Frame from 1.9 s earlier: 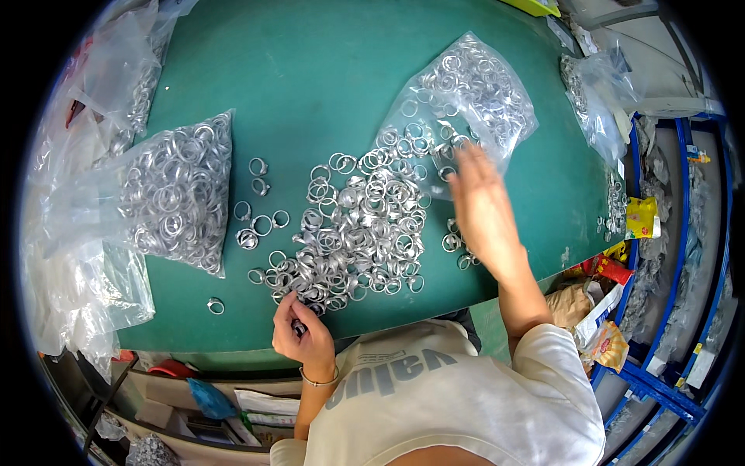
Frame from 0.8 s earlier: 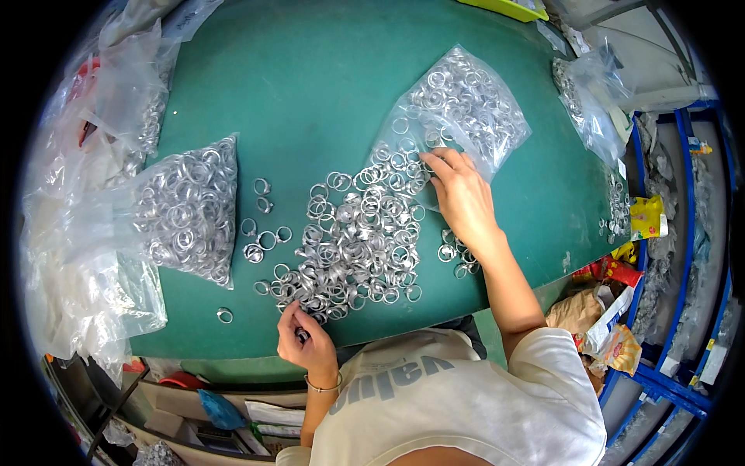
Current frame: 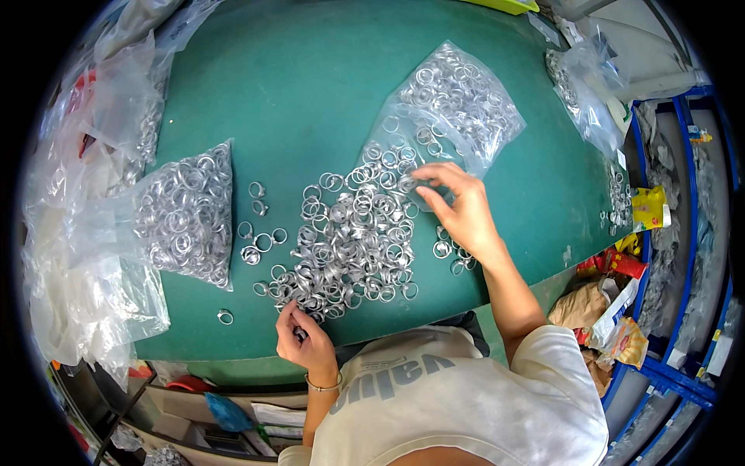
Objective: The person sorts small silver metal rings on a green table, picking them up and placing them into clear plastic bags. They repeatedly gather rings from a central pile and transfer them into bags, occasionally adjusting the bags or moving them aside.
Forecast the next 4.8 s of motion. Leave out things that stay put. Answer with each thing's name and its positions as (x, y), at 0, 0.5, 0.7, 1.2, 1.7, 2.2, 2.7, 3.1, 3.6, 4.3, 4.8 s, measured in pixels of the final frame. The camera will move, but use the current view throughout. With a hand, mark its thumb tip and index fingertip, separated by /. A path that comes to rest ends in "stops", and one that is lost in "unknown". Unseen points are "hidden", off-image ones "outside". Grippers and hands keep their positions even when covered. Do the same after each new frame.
small cluster of silver rings: (299, 333) (297, 334) (298, 334) (291, 339) (347, 344) (389, 376) (390, 357) (426, 327) (543, 221) (543, 231) (543, 239)
left hand: (293, 309)/(291, 302) (290, 310)/(288, 301) (290, 311)/(288, 302) (288, 312)/(268, 301) (358, 336)/(336, 299) (390, 370)/(375, 329) (400, 358)/(381, 315) (417, 331)/(417, 297) (285, 265)/(259, 245) (361, 299)/(316, 259) (355, 295)/(326, 256)
right hand: (422, 193)/(418, 171) (388, 182)/(394, 149) (402, 175)/(401, 142) (402, 195)/(399, 160) (383, 340)/(377, 322) (396, 362)/(401, 344) (391, 342)/(390, 320) (423, 307)/(417, 309) (541, 218)/(538, 210) (526, 233)/(536, 213) (437, 286)/(452, 227)

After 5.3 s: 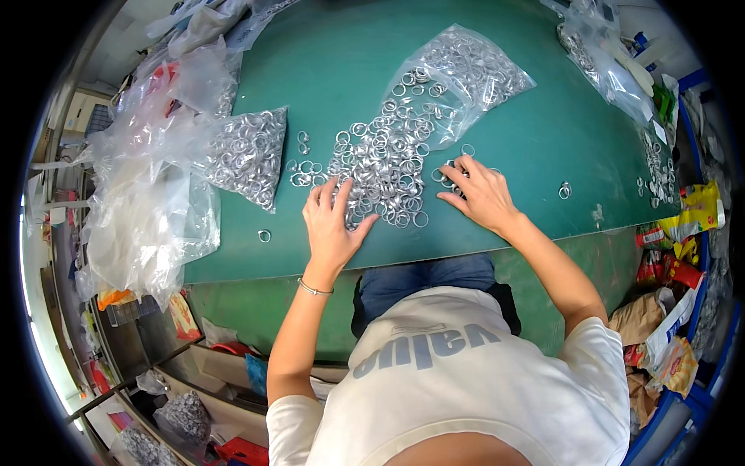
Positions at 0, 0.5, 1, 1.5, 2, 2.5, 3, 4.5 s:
clear plastic bag of silver rings: (459, 80) (459, 80) (468, 71) (465, 73) (477, 67) (474, 73) (468, 72) (465, 71)
small handful of silver rings: (456, 177) (462, 173) (421, 113) hidden hidden hidden hidden hidden
left hand: (368, 216)/(349, 182) (386, 154)/(361, 116) (398, 68)/(390, 78) (420, 117)/(424, 106) (479, 100)/(500, 75) (433, 102)/(449, 90) (409, 78)/(407, 72) (410, 40)/(404, 53)
right hand: (446, 190)/(449, 176) (450, 171)/(459, 171) (432, 89)/(421, 94) (424, 108)/(441, 92) (440, 134)/(449, 90) (442, 156)/(438, 119) (441, 163)/(435, 138) (467, 96)/(469, 82)

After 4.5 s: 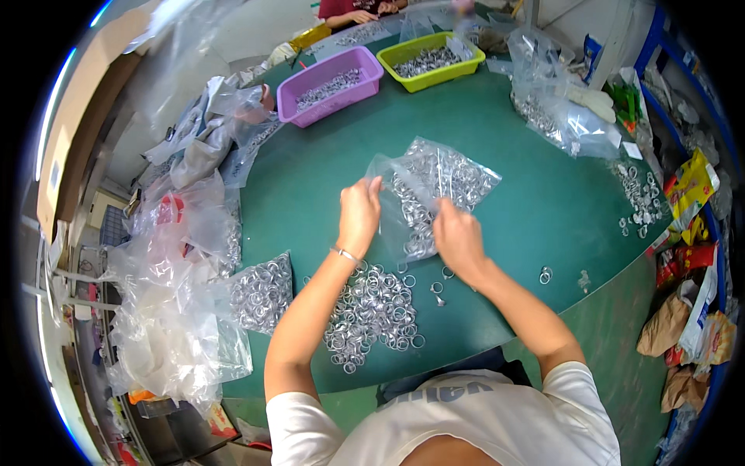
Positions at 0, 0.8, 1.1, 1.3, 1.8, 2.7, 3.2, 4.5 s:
clear plastic bag of silver rings: (433, 192) (429, 163) (427, 160) (421, 150) (439, 170) (441, 190) (438, 190) (437, 198)
left hand: (378, 178)/(376, 189) (384, 104)/(395, 112) (358, 97)/(371, 90) (341, 84)/(349, 75) (407, 176)/(410, 175) (426, 190)/(410, 175) (396, 164)/(392, 161) (437, 346)/(459, 340)
right hand: (439, 218)/(439, 204) (471, 121)/(478, 115) (466, 139)/(461, 137) (476, 108)/(466, 105) (464, 137)/(476, 143) (471, 170)/(462, 172) (454, 238)/(449, 229) (449, 368)/(437, 356)

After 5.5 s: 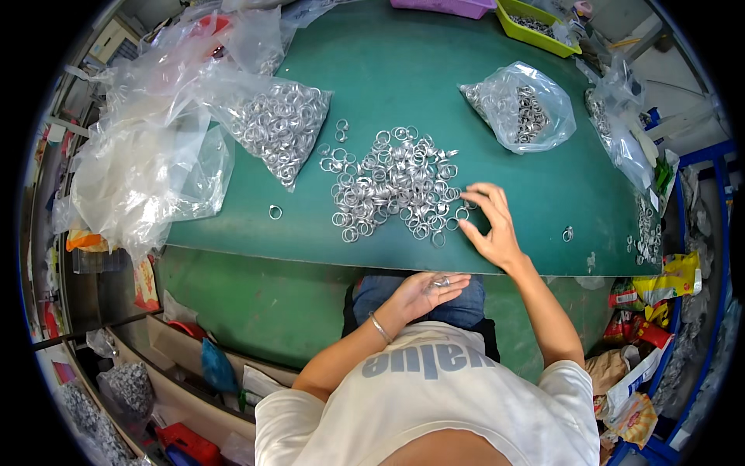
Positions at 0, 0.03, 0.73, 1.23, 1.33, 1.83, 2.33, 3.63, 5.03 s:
large handful of silver rings: (440, 282) (441, 282) (433, 278) (434, 284) (434, 284) (427, 285) (421, 285) (423, 299) (427, 306)
silver ring: hidden hidden hidden hidden hidden (482, 242) (545, 223) (554, 238) (554, 238)
silver ring: hidden hidden hidden hidden hidden hidden hidden (433, 219) (551, 219)
left hand: (443, 271)/(460, 270) (442, 271)/(459, 270) (431, 260)/(450, 263) (434, 261)/(453, 268) (434, 263)/(452, 270) (429, 262)/(445, 269) (429, 269)/(438, 269) (435, 278)/(441, 293) (440, 291)/(449, 291)
right hand: (460, 224)/(462, 195) (460, 219)/(463, 190) (441, 308)/(438, 293) (395, 218)/(393, 203) (397, 217)/(397, 200) (499, 246)/(476, 231) (539, 228)/(546, 224) (432, 222)/(438, 224) (425, 219)/(430, 212)

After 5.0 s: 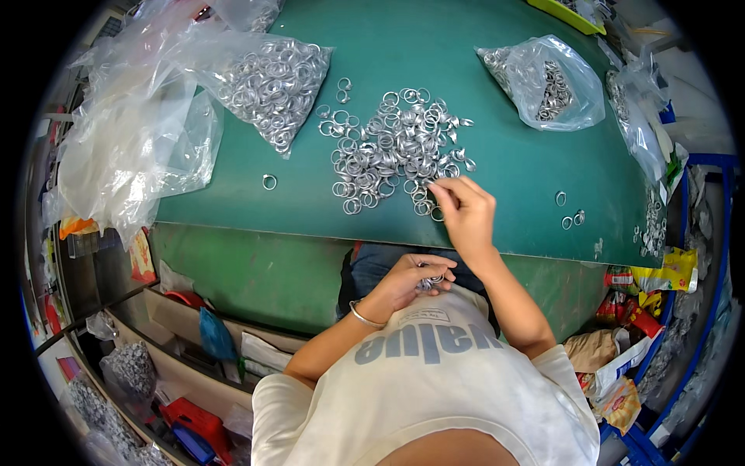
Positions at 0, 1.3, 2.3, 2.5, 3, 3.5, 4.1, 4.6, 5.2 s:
large handful of silver rings: (430, 281) (429, 285) (431, 284) (430, 284) (440, 278) (428, 281) (430, 266) stops
silver ring: hidden (440, 172) (457, 181) (464, 191) (548, 193) stops
left hand: (444, 265)/(453, 266) (444, 262)/(456, 271) (447, 265)/(457, 270) (446, 263)/(456, 270) (454, 276)/(461, 271) (444, 269)/(452, 270) (433, 246)/(454, 253) (443, 245)/(459, 252) (436, 240)/(453, 250)
right hand: (432, 191)/(438, 184) (443, 185)/(445, 175) (467, 180)/(458, 181) (471, 193)/(462, 190) (554, 193)/(555, 193) (433, 218)/(450, 156) (455, 238)/(459, 212) (460, 241)/(463, 223) (448, 251)/(450, 234)

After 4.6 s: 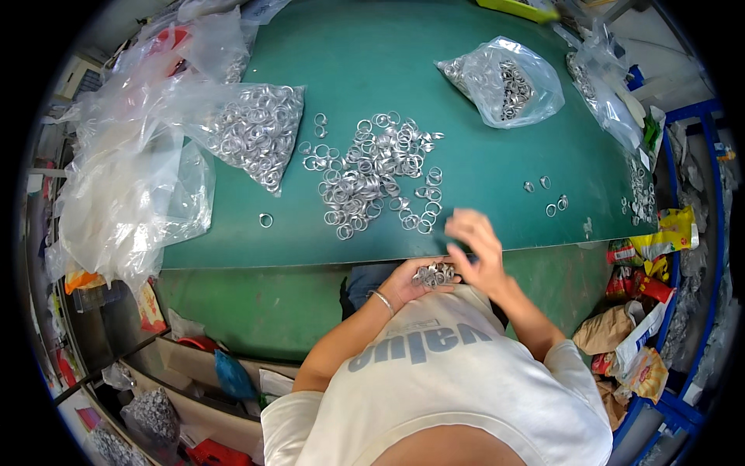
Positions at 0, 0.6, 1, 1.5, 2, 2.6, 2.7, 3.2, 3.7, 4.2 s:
large handful of silver rings: (434, 275) (432, 274) (423, 275) (425, 278) (430, 290) (427, 278) (431, 277) (493, 155) hidden hidden
left hand: (437, 255)/(454, 259) (429, 251)/(448, 257) (424, 253)/(441, 257) (427, 258)/(444, 261) (432, 273)/(443, 279) (426, 257)/(439, 260) (432, 253)/(445, 255) (488, 128)/(497, 124) (522, 64)/(502, 48) (473, 161)/(477, 130)
right hand: (450, 247)/(449, 230) (442, 259)/(440, 243) (443, 289)/(438, 284) (441, 238)/(440, 225) (457, 276)/(451, 265) (445, 253)/(435, 271) (441, 260)/(437, 266) (516, 151)/(498, 141) (538, 63)/(507, 60) (539, 119)/(536, 100)

